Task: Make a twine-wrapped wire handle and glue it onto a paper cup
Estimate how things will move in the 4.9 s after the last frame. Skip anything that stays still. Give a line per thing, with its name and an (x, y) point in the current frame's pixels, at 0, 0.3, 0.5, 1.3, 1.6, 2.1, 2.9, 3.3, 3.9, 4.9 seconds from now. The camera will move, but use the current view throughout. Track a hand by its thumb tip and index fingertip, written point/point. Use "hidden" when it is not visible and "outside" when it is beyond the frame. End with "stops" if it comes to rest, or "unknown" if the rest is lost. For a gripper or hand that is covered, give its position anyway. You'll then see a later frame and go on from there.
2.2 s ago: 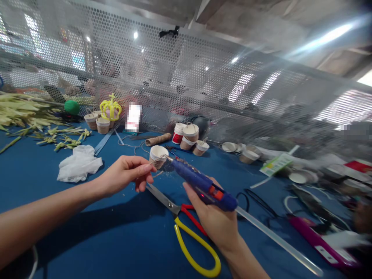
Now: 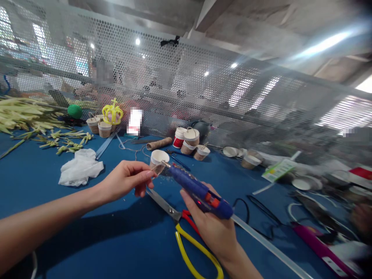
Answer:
blue hot glue gun: (199, 192) (198, 192) (200, 191) (204, 189) (202, 187) (210, 185) (205, 187) (203, 188) (202, 188) (206, 188)
twine-wrapped wire handle: (157, 170) (157, 170) (157, 169) (149, 175) (149, 175) (147, 174) (147, 166) stops
left hand: (157, 172)/(155, 179) (155, 173)/(154, 179) (155, 173)/(155, 179) (153, 168)/(154, 176) (152, 167)/(153, 176) (151, 166)/(153, 174) (143, 163)/(148, 166) (145, 166)/(149, 169) stops
right hand: (184, 192)/(183, 192) (184, 192)/(183, 194) (185, 191)/(184, 192) (189, 195)/(184, 189) (187, 195)/(183, 188) (190, 189)/(187, 192) (186, 191)/(184, 199) (185, 191)/(184, 202) (184, 192)/(188, 208) (187, 190)/(190, 210)

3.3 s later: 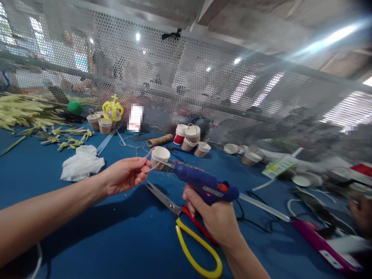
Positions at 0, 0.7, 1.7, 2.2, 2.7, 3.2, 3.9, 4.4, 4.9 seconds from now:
blue hot glue gun: (203, 182) (203, 183) (209, 182) (206, 183) (206, 184) (203, 184) (186, 186) (189, 182) (200, 173)
twine-wrapped wire handle: (149, 164) (150, 163) (149, 164) (149, 164) (149, 164) (148, 163) (139, 163) (136, 168) (133, 152)
left hand: (145, 161)/(150, 164) (146, 162)/(150, 164) (146, 162)/(150, 165) (146, 162)/(150, 165) (146, 162)/(151, 165) (145, 162)/(150, 164) (147, 157)/(146, 164) (145, 159)/(145, 167) (136, 140)/(137, 146)
right hand: (186, 185)/(185, 196) (185, 186)/(188, 202) (188, 184)/(191, 203) (185, 187)/(189, 205) (186, 188)/(191, 205) (186, 188)/(188, 201) (176, 195)/(177, 197) (179, 190)/(180, 196) (188, 184)/(182, 189)

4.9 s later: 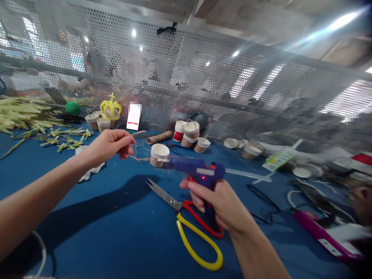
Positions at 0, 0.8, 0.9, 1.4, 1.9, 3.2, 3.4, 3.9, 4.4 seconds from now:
blue hot glue gun: (196, 169) (190, 174) (195, 172) stops
twine-wrapped wire handle: (131, 150) (129, 162) (129, 166) (164, 141) (166, 136) (165, 137) stops
left hand: (134, 139)/(135, 145) (136, 149)/(144, 150) (137, 153)/(145, 155) (159, 144)/(160, 144) (161, 136)/(162, 137) (161, 140)/(160, 142) stops
right hand: (186, 180)/(181, 185) (195, 173)/(202, 180) (192, 165)/(195, 172) (165, 146)/(165, 149) (171, 137)/(169, 139) (169, 141)/(168, 143) (169, 141)/(168, 143) (168, 143)/(167, 145) (169, 146)/(168, 146)

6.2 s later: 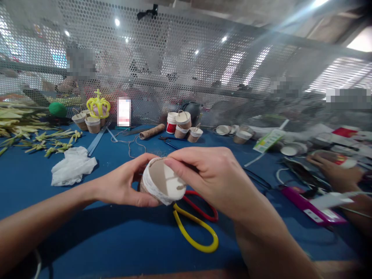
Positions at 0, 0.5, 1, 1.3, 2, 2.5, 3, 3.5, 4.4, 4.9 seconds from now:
twine-wrapped wire handle: (163, 159) (162, 158) (181, 158) (181, 157) (178, 155) (189, 173) (184, 172) (170, 154) (170, 156) (164, 149)
twine-wrapped paper cup with white trim: (163, 182) (162, 183) (159, 175) (158, 175) (159, 181) (161, 210) (162, 204) (153, 166) (153, 167) (150, 161)
left hand: (158, 205)/(166, 166) (156, 207)/(166, 168) (150, 201)/(162, 150) (150, 202)/(161, 151) (147, 208)/(168, 161) (140, 221)/(178, 198) (142, 238)/(178, 202) (157, 191)/(155, 150) (156, 192)/(153, 148) (155, 185)/(149, 145)
right hand: (169, 160)/(165, 170) (167, 163)/(163, 166) (183, 195)/(171, 176) (176, 187)/(176, 186) (186, 182)/(174, 165) (160, 180)/(159, 180) (160, 177)/(162, 181) (174, 148)/(172, 155) (169, 176)/(166, 180) (182, 141)/(175, 143)

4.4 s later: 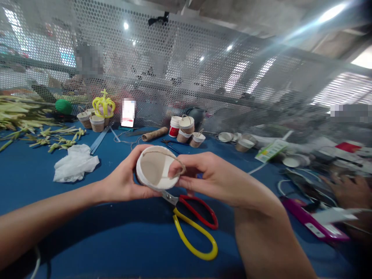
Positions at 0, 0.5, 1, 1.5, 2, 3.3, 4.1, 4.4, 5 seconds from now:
twine-wrapped wire handle: (176, 160) (169, 152) (163, 150) (168, 157) (163, 139) (194, 124) (199, 133) (205, 134) (203, 134)
twine-wrapped paper cup with white trim: (158, 169) (155, 163) (144, 153) (147, 157) (147, 154) (186, 140) (195, 140) (200, 142) (200, 140)
left hand: (159, 195)/(159, 151) (159, 187)/(155, 147) (152, 169)/(144, 137) (153, 170)/(149, 141) (157, 174)/(147, 141) (151, 164)/(147, 149) (151, 163)/(149, 153) (150, 164)/(151, 157) (150, 167)/(152, 159)
right hand: (174, 179)/(171, 183) (188, 146)/(181, 147) (172, 187)/(159, 183) (160, 188)/(154, 181) (193, 153)/(194, 166) (197, 125)/(195, 126) (199, 135)/(201, 133) (204, 136)/(205, 133) (178, 149)/(179, 146)

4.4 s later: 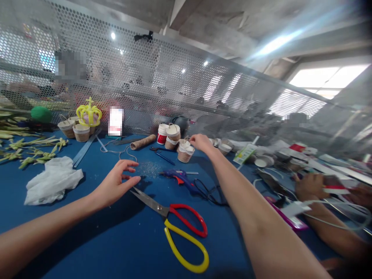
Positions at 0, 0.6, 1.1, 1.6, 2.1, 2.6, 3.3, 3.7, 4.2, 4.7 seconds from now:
twine-wrapped paper cup with white trim: (185, 149) (185, 148) (185, 148) (182, 148) (175, 146) stops
twine-wrapped paper cup with white trim: (184, 156) (184, 156) (184, 156) (180, 154) (174, 153) stops
red paper cup: (162, 134) (162, 134) (162, 134) (162, 134) (162, 134) (161, 133) (160, 131) (149, 113) (131, 177) (109, 176)
dark blue pen: (166, 159) (166, 159) (152, 155) (155, 158) stops
left hand: (139, 176)/(139, 167) (139, 178)/(140, 169) (139, 180)/(141, 173) (139, 180)/(141, 176) (139, 180)/(140, 176) (136, 178)/(139, 174) (137, 178)/(139, 174) (131, 163)/(132, 154) (134, 171)/(131, 178) (118, 154)/(107, 164)
right hand: (189, 143)/(189, 140) (166, 156)/(167, 153) (154, 159)/(153, 155) (180, 151)/(183, 149) (173, 148)/(176, 146) unknown

